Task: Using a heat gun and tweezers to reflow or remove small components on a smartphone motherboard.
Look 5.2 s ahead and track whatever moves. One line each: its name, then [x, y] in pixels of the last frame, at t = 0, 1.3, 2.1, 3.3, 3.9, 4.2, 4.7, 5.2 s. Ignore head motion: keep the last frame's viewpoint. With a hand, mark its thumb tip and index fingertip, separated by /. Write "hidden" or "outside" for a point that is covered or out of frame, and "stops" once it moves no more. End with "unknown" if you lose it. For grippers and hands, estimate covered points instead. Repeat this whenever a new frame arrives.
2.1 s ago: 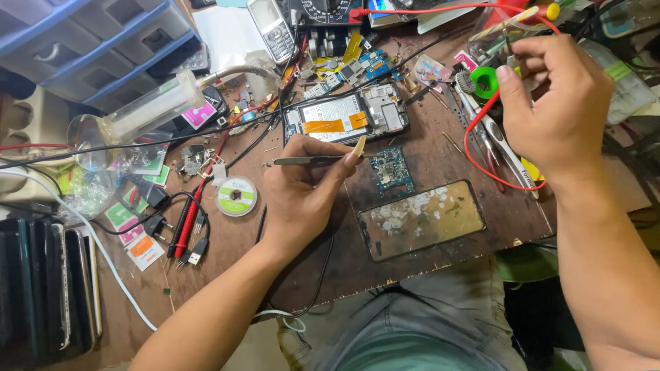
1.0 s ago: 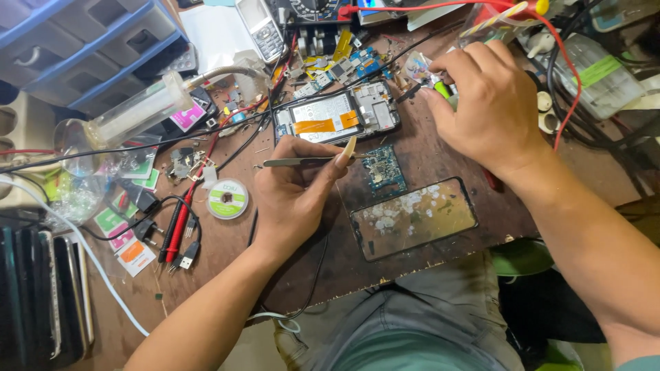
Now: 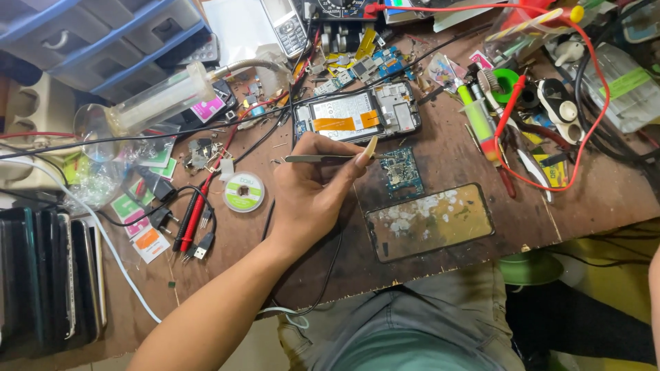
metal tweezers: [328, 159] [340, 164] [349, 173] [353, 173] [353, 173] [355, 173] [354, 174] [357, 179]
black heat gun: hidden [531, 102] [508, 98] [508, 93] [503, 94] [509, 93] [520, 87] [528, 87]
left hand: [365, 159]/[353, 150] [371, 165]/[363, 163] [380, 172]/[369, 168] [381, 173]/[373, 167] [382, 174]/[372, 168] [382, 174]/[372, 168] stops
right hand: [560, 24]/[559, 30] [635, 81]/[577, 62] [554, 84]/[495, 78] [549, 80]/[517, 88] [549, 77]/[494, 84] [556, 80]/[501, 90] [547, 84]/[505, 98] [548, 89]/[498, 72]

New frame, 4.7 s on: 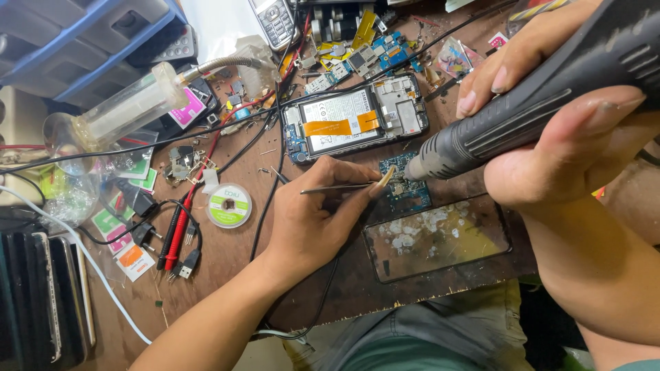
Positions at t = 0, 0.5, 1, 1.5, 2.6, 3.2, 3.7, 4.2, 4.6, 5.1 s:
metal tweezers: [343, 188] [346, 194] [349, 197] [344, 197] [338, 196] [339, 197] [340, 199] [343, 205] stops
black heat gun: [552, 95] [563, 96] [564, 98] [556, 100] [540, 113] [545, 112] [560, 112] [565, 108] [564, 108] [559, 112]
left hand: [376, 189]/[366, 180] [376, 191]/[369, 185] [376, 192]/[370, 190] [375, 191]/[368, 186] [371, 190]/[363, 183] [373, 191]/[365, 182] [373, 193]/[363, 189] [375, 195]/[362, 199] [375, 195]/[366, 194] [375, 194]/[365, 194]
right hand: [595, 98]/[529, 104] [597, 110]/[521, 69] [593, 113]/[514, 78] [594, 113]/[514, 94] [564, 111]/[501, 113] [558, 128]/[495, 99] [564, 151]/[492, 105] [580, 150]/[507, 88] [571, 148]/[503, 96] [561, 150]/[500, 92]

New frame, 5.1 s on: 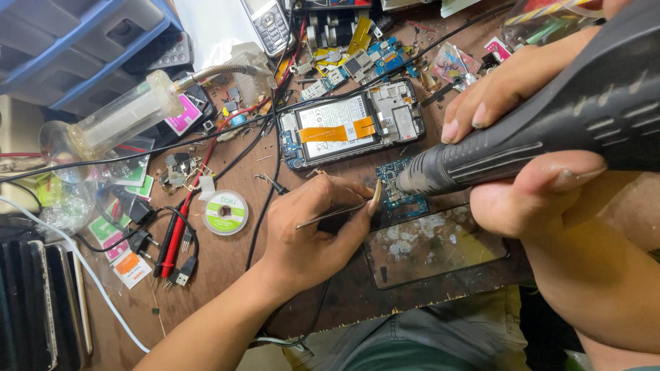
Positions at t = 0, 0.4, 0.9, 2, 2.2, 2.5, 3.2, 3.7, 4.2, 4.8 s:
black heat gun: [549, 124] [549, 126] [547, 124] [571, 115] [583, 109] [610, 111] [612, 111] [604, 116] [604, 122] [610, 110]
right hand: [549, 164]/[492, 102] [548, 172]/[497, 85] [562, 175]/[506, 72] [571, 165]/[497, 105] [582, 169]/outside [573, 183]/[546, 45] [565, 174]/[545, 51] [549, 148]/[478, 119] [578, 187]/[558, 30] [576, 169]/[582, 22]

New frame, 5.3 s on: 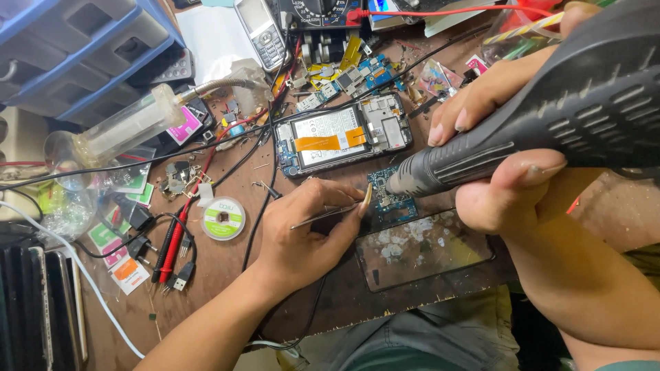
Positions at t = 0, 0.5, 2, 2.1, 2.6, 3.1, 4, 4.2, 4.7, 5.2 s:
right hand: [534, 163]/[530, 59] [517, 159]/[499, 88] [525, 155]/[491, 98] [524, 156]/[486, 116] [530, 166]/[543, 24] [526, 165]/[495, 94] [530, 165]/[511, 71] [526, 160]/[486, 122] [524, 164]/[486, 116] [527, 159]/[541, 47]

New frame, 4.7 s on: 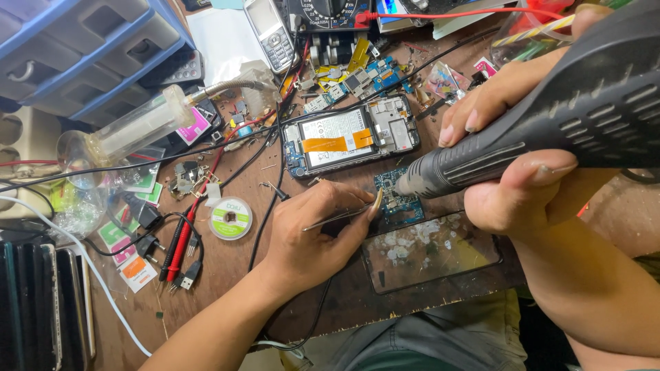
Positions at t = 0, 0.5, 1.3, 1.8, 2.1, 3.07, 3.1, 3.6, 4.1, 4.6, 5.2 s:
right hand: [536, 164]/[496, 118] [539, 161]/[553, 49] [542, 154]/[521, 109] [543, 153]/[514, 109] [532, 153]/[494, 133] [533, 159]/[527, 57] [533, 159]/[511, 73] [533, 158]/[522, 60] [538, 158]/[534, 65] [540, 157]/[551, 48] [536, 167]/[533, 51]

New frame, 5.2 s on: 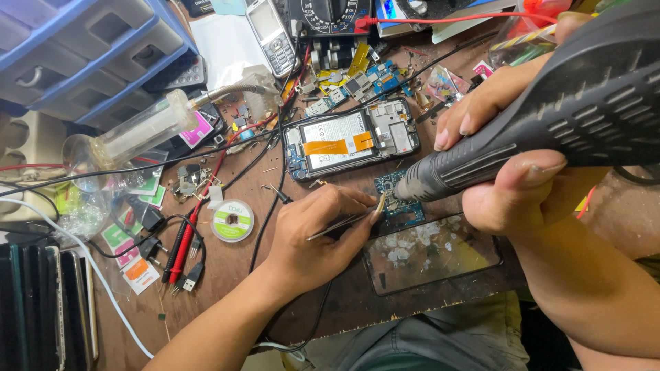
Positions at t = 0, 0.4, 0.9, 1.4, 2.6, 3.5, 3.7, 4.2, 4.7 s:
right hand: [532, 166]/[529, 54] [530, 164]/[529, 65] [539, 158]/[559, 39] [530, 151]/[528, 84] [536, 160]/[531, 72] [546, 157]/[519, 110] [543, 156]/[502, 135] [541, 160]/[534, 66] [538, 159]/[516, 97]

